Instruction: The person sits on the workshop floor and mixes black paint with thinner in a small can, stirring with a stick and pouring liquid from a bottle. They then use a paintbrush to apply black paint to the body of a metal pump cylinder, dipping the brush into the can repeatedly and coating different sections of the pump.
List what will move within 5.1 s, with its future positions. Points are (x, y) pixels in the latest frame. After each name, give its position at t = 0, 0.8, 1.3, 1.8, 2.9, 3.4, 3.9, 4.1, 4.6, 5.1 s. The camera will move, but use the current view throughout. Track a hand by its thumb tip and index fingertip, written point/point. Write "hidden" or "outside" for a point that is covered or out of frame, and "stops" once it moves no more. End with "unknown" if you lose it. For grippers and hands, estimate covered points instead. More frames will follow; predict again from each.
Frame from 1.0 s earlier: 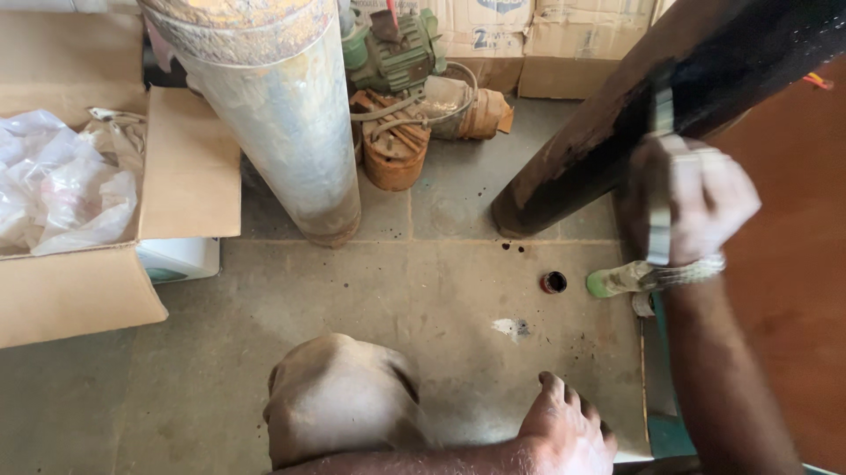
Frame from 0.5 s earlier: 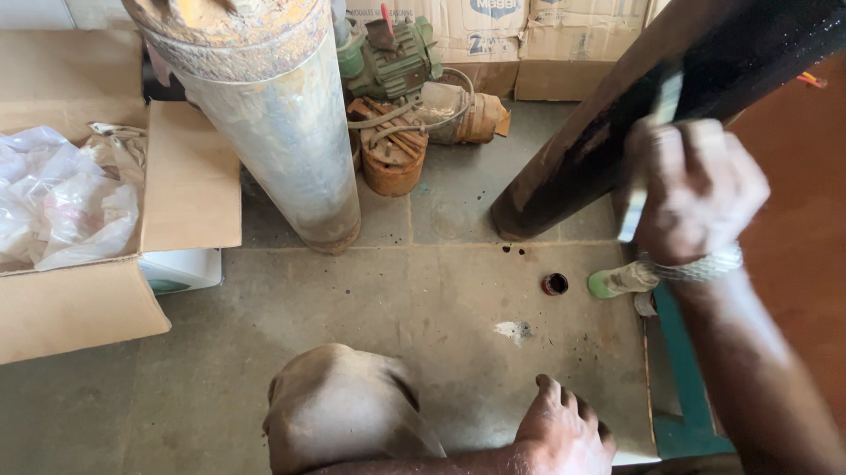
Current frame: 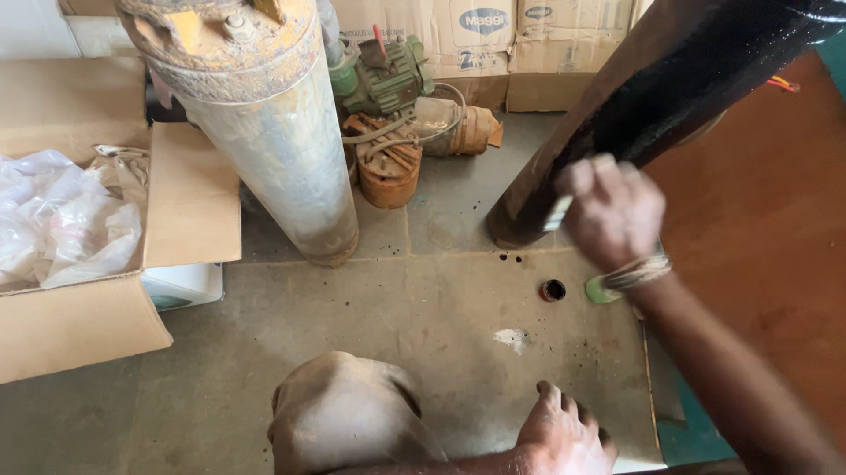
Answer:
long-handled paintbrush: (572, 185) (625, 155) (612, 129) (644, 70) (516, 253) (497, 270) (499, 269) (499, 268) (526, 230) (521, 228)
left hand: (593, 460)/(591, 440) (578, 449)/(574, 428) (567, 441)/(563, 412) (582, 461)/(581, 419) (592, 460)/(588, 437) (596, 471)/(595, 441) (586, 472)/(585, 439) (583, 473)/(583, 439) (579, 471)/(578, 435) (575, 474)/(574, 435)
right hand: (579, 198)/(576, 196) (610, 169)/(616, 169) (624, 136)/(619, 128) (665, 95)/(655, 81) (522, 259)/(513, 245) (481, 275)/(491, 260) (483, 271)/(495, 260) (485, 274)/(495, 263) (503, 237)/(515, 232) (496, 232)/(513, 227)

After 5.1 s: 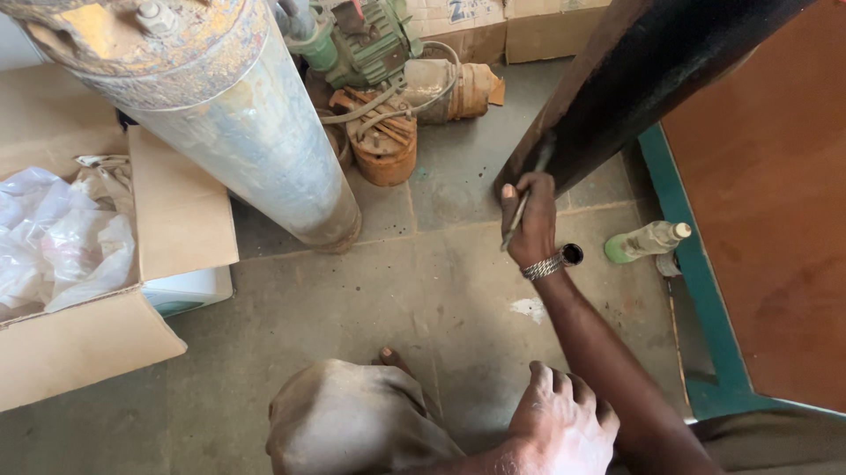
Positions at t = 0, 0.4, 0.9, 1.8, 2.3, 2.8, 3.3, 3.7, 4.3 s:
long-handled paintbrush: (526, 193) (501, 211) (498, 219) (539, 169) (518, 189) (512, 208) (505, 233) (530, 196) (590, 157)
left hand: (598, 441)/(595, 401) (595, 437)/(594, 400) (589, 432)/(587, 399) (587, 439)/(584, 398) (582, 438)/(579, 399) (576, 437)/(569, 400) (567, 430)/(567, 399) (564, 427)/(563, 395) (571, 427)/(559, 403)
right hand: (500, 199)/(518, 192) (479, 210)/(498, 199) (475, 212)/(494, 204) (505, 180)/(528, 175) (497, 190)/(514, 184) (488, 209)/(506, 199) (483, 231)/(501, 216) (502, 210)/(521, 199) (552, 175)/(572, 169)

